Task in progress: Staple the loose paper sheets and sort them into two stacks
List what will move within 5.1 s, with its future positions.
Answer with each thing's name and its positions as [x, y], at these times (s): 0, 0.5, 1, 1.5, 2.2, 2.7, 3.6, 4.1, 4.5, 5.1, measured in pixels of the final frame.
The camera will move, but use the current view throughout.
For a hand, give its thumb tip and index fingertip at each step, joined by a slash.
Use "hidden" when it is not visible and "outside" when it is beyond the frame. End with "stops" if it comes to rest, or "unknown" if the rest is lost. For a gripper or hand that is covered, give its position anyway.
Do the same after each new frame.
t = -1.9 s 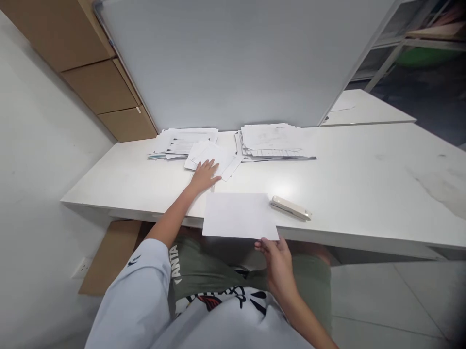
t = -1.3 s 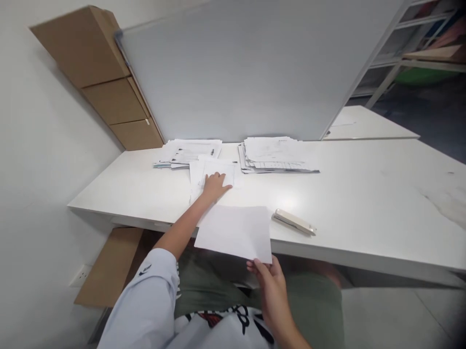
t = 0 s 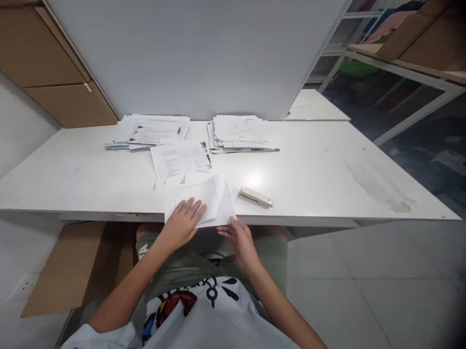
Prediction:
cream stapler: [256, 198] [256, 198] [256, 198] [256, 198] [256, 198] [244, 202] [237, 200] [256, 189] [263, 177] [264, 178]
blank white sheet: [224, 208] [226, 209] [229, 217] [235, 216] [234, 218] hidden hidden hidden hidden hidden
sheet with rectangular outline: [197, 200] [195, 204] [200, 210] [203, 215] [202, 218] [201, 209] [206, 205] [181, 186] [225, 108] [240, 125]
left hand: [196, 223]/[206, 207] [205, 228]/[214, 220] [206, 228]/[220, 218] [204, 231]/[221, 219] [220, 240]/[228, 217] [226, 225]/[234, 206] [229, 223]/[240, 206] [185, 190]/[191, 175] [234, 122]/[247, 108] [217, 153]/[218, 141]
right hand: [229, 216]/[227, 219] [229, 219]/[225, 219] [230, 219]/[225, 214] [234, 218]/[229, 216] [230, 221]/[225, 217] [243, 207]/[243, 191] [246, 203]/[235, 198] [263, 194]/[252, 187] [268, 183]/[261, 175] [270, 182]/[263, 175]

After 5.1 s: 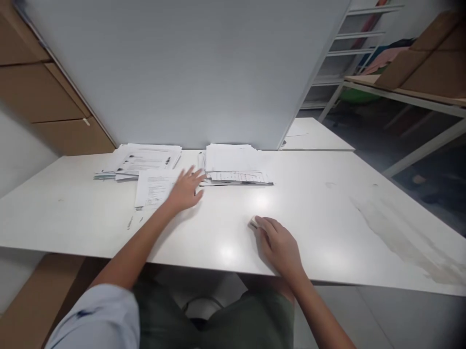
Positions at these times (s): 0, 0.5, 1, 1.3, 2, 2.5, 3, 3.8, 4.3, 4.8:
printed form sheets with dark edge: [156, 188] [169, 253] [156, 240] [152, 221] [188, 236] [199, 237] [207, 244] [208, 237] stops
left hand: [205, 189]/[208, 175] [170, 269]/[173, 247] [163, 250]/[167, 248] [150, 238]/[152, 246] [180, 252]/[194, 234] [213, 263]/[210, 236] [205, 261]/[214, 241] [210, 260]/[228, 244] [213, 259]/[229, 245] [227, 253]/[248, 239]
right hand: [263, 229]/[255, 218] [264, 232]/[257, 221] [266, 232]/[260, 219] [266, 232]/[259, 220] [268, 228]/[261, 216] [268, 229]/[261, 216] [268, 232]/[259, 220] [264, 237]/[251, 226] [267, 237]/[255, 225] [265, 237]/[251, 227]

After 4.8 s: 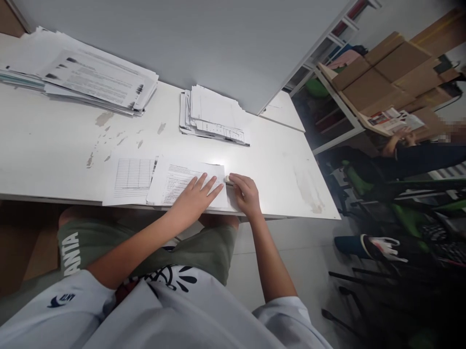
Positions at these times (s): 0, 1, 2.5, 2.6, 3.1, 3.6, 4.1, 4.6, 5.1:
cream stapler: [229, 180] [224, 181] [229, 171] [228, 172] [205, 187] [210, 183] stops
printed form sheets with dark edge: [189, 184] [191, 178] [221, 110] stops
sheets with printed table: [130, 179] [130, 179] [144, 189] [142, 191] [163, 192] [163, 175] [166, 174] [169, 175] [175, 182]
left hand: [203, 198]/[222, 187] [210, 197]/[222, 192] [142, 212]/[158, 200] [137, 211]/[158, 202] [157, 209]/[178, 193] [149, 192]/[171, 187] [154, 186]/[175, 181] [159, 189]/[175, 187] [161, 197]/[182, 190]
right hand: [236, 186]/[228, 177] [231, 187]/[221, 181] [229, 175]/[227, 166] [229, 174]/[227, 166] [206, 190]/[201, 181] [207, 185]/[204, 178] [207, 186]/[205, 178] [207, 186]/[206, 176] [211, 185]/[207, 179]

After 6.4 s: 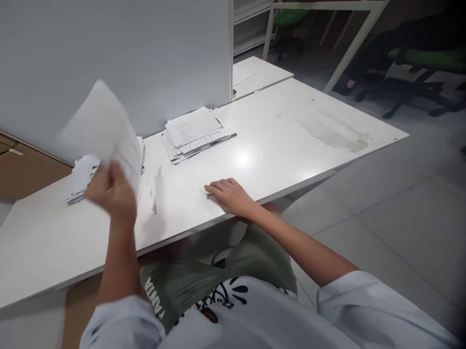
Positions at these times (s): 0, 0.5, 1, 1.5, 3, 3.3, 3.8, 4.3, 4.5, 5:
sheets with printed table: [102, 136] [190, 125] [187, 132] stops
printed sheets with black smudges: [112, 169] [112, 169] [103, 177] [101, 180] [147, 227] [154, 229] [169, 229] [159, 213] [151, 200] [184, 213]
left hand: [157, 180]/[155, 171] [194, 131]/[190, 120] [129, 176]/[126, 169] [121, 183]/[127, 178] [163, 234]/[164, 215] [174, 232]/[167, 217] [182, 241]/[184, 224] [153, 229]/[157, 212] [153, 226]/[150, 205] [187, 225]/[199, 206]

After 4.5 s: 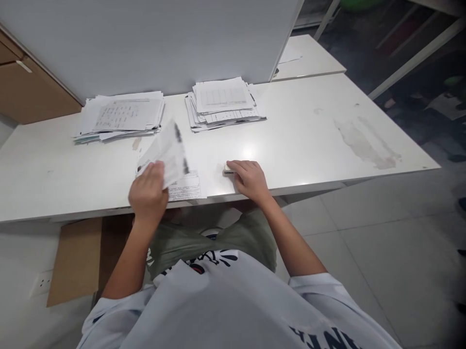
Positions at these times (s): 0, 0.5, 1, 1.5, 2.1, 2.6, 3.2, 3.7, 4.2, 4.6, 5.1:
cream stapler: [229, 170] [231, 169] [226, 173] [222, 177] [231, 178] [231, 178] [231, 178] [231, 178] [231, 178] [230, 179] [212, 181]
printed sheets with black smudges: [165, 157] [191, 181] [194, 179] [194, 180] [120, 53] [219, 99] stops
sheet with dense text: [185, 185] [185, 185] [185, 185] [185, 185] [185, 185] [185, 185] [153, 200] [73, 183] [162, 196] [165, 192] [168, 195]
sheet with handwritten rows: [125, 113] [125, 113] [125, 113] [125, 113] [125, 113] [125, 113] [125, 113] [131, 150] [159, 178] [162, 174] [166, 173]
left hand: [161, 183]/[164, 162] [192, 193]/[208, 178] [200, 193]/[213, 182] [201, 194]/[213, 184] [127, 95]/[111, 51] [235, 105]/[237, 92] [144, 217]/[155, 197] [90, 213]/[69, 193] [164, 215]/[168, 196] [171, 207]/[177, 191] [171, 208]/[182, 193]
right hand: [239, 175]/[226, 165] [239, 174]/[228, 165] [232, 180]/[222, 175] [225, 181]/[221, 182] [236, 176]/[233, 158] [245, 178]/[241, 163] [159, 142]/[153, 133] [154, 155]/[150, 155] [195, 211]/[183, 197] [232, 189]/[228, 171] [225, 184]/[212, 176]

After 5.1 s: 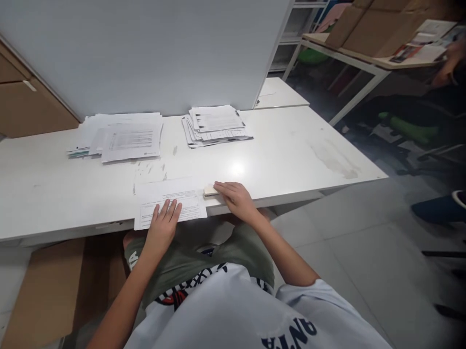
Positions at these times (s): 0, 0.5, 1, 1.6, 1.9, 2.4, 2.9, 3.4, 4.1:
sheet with dense text: [170, 206] [176, 203] [179, 202] [139, 201] [154, 126] [216, 113] [215, 122] stops
sheet with gray text block: [133, 141] [133, 141] [133, 141] [133, 141] [133, 141] [133, 141] [126, 141] [128, 156] [171, 212]
left hand: [172, 220]/[183, 204] [177, 219]/[188, 205] [182, 219]/[191, 206] [133, 222]/[137, 198] [143, 154]/[139, 133] [224, 124]/[219, 118] [162, 147]/[146, 135] [152, 168]/[153, 163] [197, 241]/[193, 206]
right hand: [225, 194]/[212, 186] [225, 193]/[214, 188] [223, 194]/[217, 193] [221, 192]/[214, 191] [210, 204]/[208, 190] [209, 196]/[208, 188] [215, 200]/[210, 187] [219, 198]/[212, 187] [220, 199]/[220, 189]

